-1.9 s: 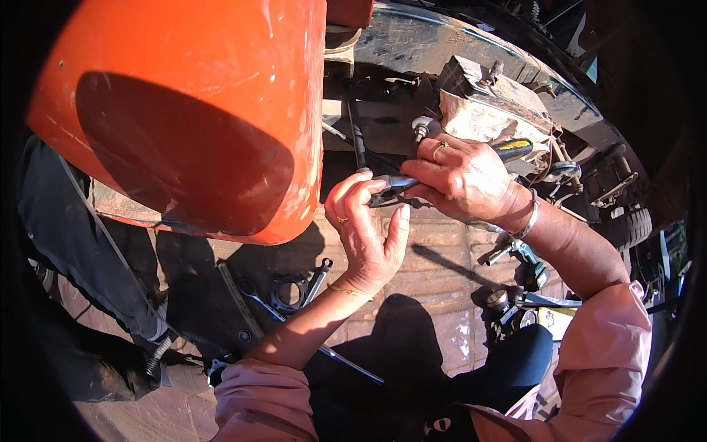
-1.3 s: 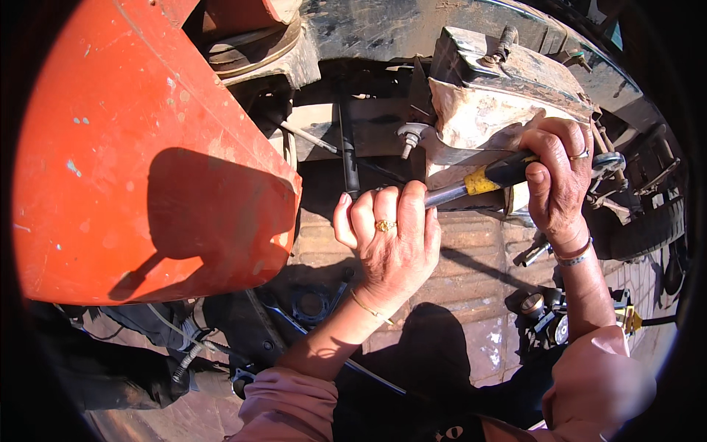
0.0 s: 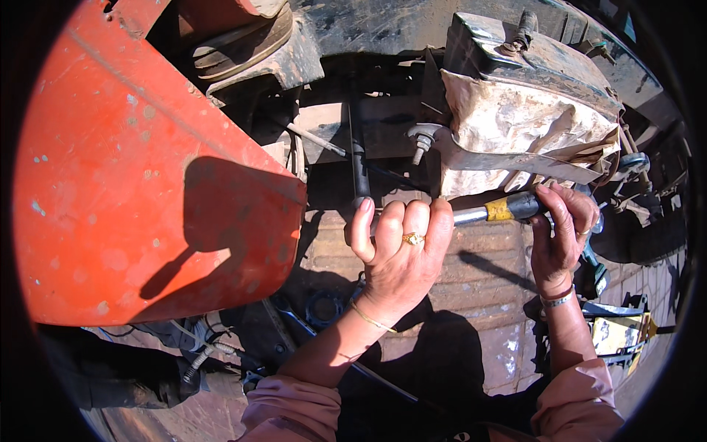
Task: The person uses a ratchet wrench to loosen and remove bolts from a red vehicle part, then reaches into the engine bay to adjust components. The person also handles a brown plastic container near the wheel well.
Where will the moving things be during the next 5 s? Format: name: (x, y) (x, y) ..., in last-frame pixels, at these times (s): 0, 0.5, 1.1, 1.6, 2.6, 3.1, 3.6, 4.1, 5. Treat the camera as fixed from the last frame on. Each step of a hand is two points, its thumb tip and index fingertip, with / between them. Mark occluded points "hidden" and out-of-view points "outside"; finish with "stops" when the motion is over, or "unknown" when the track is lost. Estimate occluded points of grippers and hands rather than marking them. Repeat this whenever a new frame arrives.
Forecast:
ratchet wrench with yellow and black grip: (470, 214) (465, 224) (464, 225) (463, 220) (454, 230) (445, 234) (446, 239) (446, 238) (434, 235)
left hand: (437, 226)/(436, 208) (424, 222)/(434, 222) (426, 219)/(434, 221) (429, 215)/(433, 219) (422, 219)/(428, 229) (426, 222)/(428, 229) (426, 226)/(424, 232) (426, 227)/(422, 234) (420, 231)/(421, 216)
right hand: (525, 214)/(539, 188) (508, 225)/(527, 206) (505, 227)/(526, 208) (504, 226)/(524, 207) (469, 238)/(510, 217) (456, 244)/(494, 227) (437, 245)/(476, 232) (439, 244)/(448, 235) (439, 240)/(448, 232)

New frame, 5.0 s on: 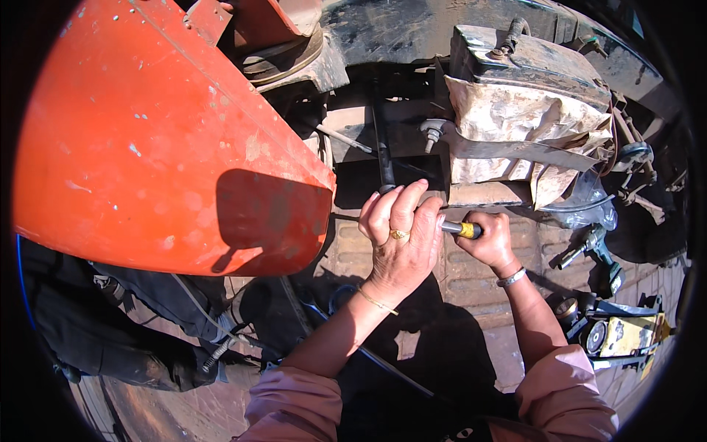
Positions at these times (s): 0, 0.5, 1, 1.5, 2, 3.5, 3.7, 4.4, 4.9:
ratchet wrench with yellow and black grip: (451, 227) (449, 227) (449, 227) (449, 231) (447, 235) (445, 238) (442, 242) hidden hidden
left hand: (436, 219)/(437, 205) (433, 227)/(434, 221) (432, 227)/(433, 224) (433, 228)/(432, 226) (429, 231)/(430, 227) (423, 233)/(429, 226) (423, 234)/(429, 226) (424, 239)/(430, 230) (424, 241)/(429, 235)
right hand: (456, 234)/(464, 226) (460, 233)/(467, 227) (459, 234)/(467, 228) (451, 236)/(461, 233) (442, 237)/(451, 235) (432, 240)/(441, 237) (424, 242)/(435, 240) (411, 244)/(422, 245) (401, 244)/(411, 239)

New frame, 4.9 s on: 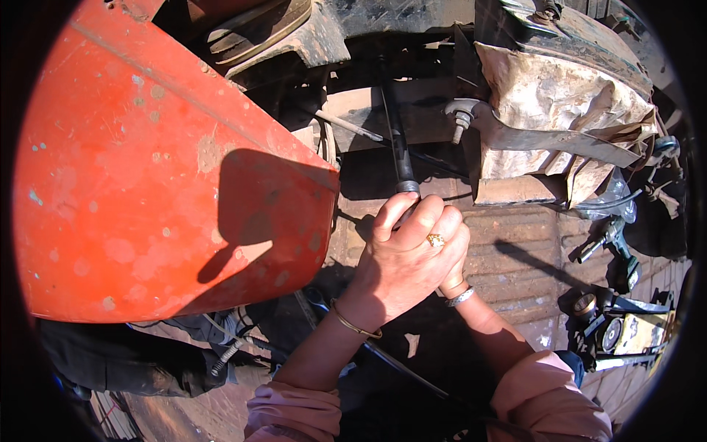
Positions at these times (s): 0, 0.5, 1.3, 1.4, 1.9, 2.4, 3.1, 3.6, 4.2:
long black socket extension bar: (397, 130) (395, 130) (394, 131) (391, 129) (394, 131) (397, 128) (398, 128) (392, 124) (386, 119)
left hand: (444, 244)/(451, 238) (456, 248)/(462, 235) (446, 230)/(466, 210) (437, 218)/(453, 188) (447, 242)/(453, 230) (442, 242)/(446, 238) (442, 218)/(463, 209) (429, 195)/(436, 185) (420, 185)/(425, 178)
right hand: (416, 239)/(426, 234) (404, 242)/(413, 236) (371, 251)/(379, 246) (370, 251)/(378, 246) (363, 250)/(371, 245) (354, 247)/(361, 243) (365, 230)/(370, 229) (356, 239)/(360, 238) (352, 240)/(355, 240)

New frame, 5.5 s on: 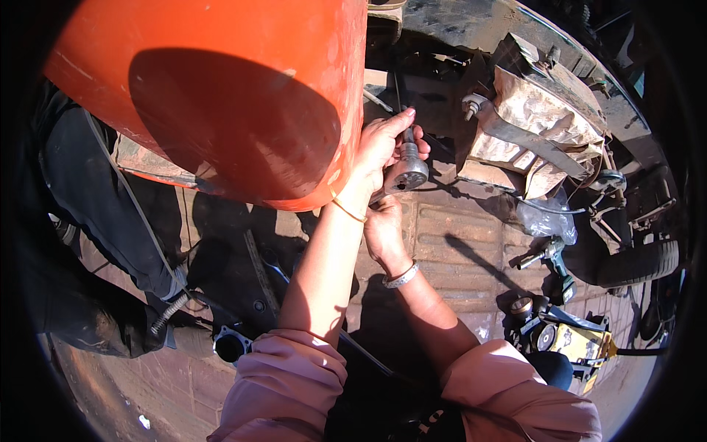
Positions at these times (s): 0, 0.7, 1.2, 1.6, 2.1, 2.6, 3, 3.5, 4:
ratchet wrench with yellow and black grip: (395, 183) (420, 227) (489, 150) (482, 141) (481, 145) (472, 147) (491, 144) (487, 147) (489, 153)
long black socket extension bar: (402, 108) (410, 131) (422, 145) hidden hidden hidden (404, 97) (414, 96) (414, 95)
left hand: (410, 109)/(416, 130) (412, 103)/(421, 128) (420, 107)/(423, 128) (418, 106)/(422, 118) (416, 115)/(426, 126) (414, 108)/(418, 120) (439, 176)/(415, 133) (421, 178)/(437, 143) (416, 180)/(437, 147)
right hand: (345, 201)/(352, 200) (398, 248)/(404, 237) (465, 178)/(461, 160) (469, 170)/(457, 146) (456, 164)/(463, 146) (494, 158)/(482, 123) (524, 150)/(516, 113) (521, 154)/(524, 119) (517, 162)/(526, 126)

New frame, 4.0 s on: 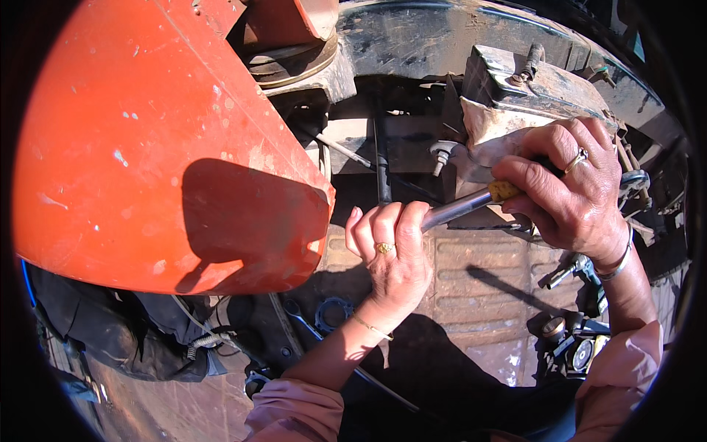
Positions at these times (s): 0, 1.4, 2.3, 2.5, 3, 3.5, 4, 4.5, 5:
ratchet wrench with yellow and black grip: (475, 201) (478, 208) (477, 216) (477, 215) (478, 215) (475, 223) (473, 225) (471, 228) (467, 233)
left hand: (407, 236)/(420, 201) (416, 229)/(427, 203) (411, 230)/(427, 208) (407, 230)/(426, 209) (407, 229)/(427, 209) (418, 231)/(428, 214) (419, 232)/(429, 215) (419, 234)/(429, 218) (418, 233)/(424, 225)
right hand: (505, 210)/(511, 164) (507, 211)/(519, 171) (501, 223)/(518, 189) (500, 223)/(520, 190) (521, 203)/(520, 191) (517, 213)/(518, 203) (512, 216)/(515, 210) (501, 222)/(510, 216) (489, 230)/(504, 225)

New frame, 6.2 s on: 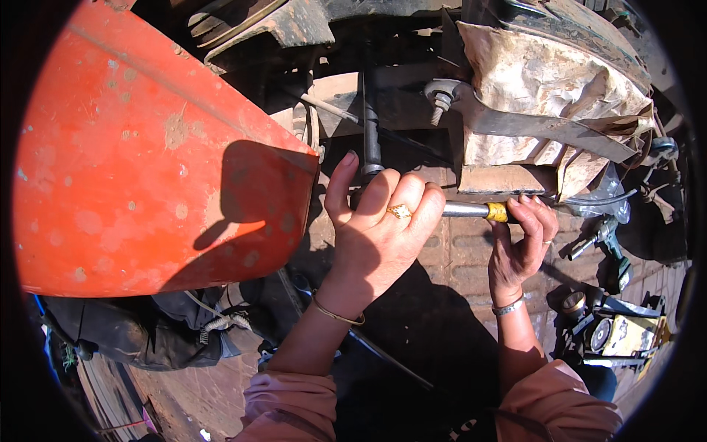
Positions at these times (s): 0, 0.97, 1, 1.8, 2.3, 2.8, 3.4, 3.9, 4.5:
left hand: (416, 199)/(420, 200) (423, 200)/(423, 201) (423, 201)/(423, 201) (424, 202)/(426, 199) (421, 199)/(429, 199) (425, 193)/(431, 193) (409, 190)/(421, 190) (421, 193)/(420, 194) (439, 184)/(429, 187)
right hand: (489, 216)/(507, 204) (468, 223)/(492, 212) (468, 223)/(492, 212) (468, 222)/(491, 211) (468, 222)/(495, 206) (494, 215)/(523, 196) (504, 219)/(526, 196) (518, 227)/(540, 206) (550, 198)/(540, 208)

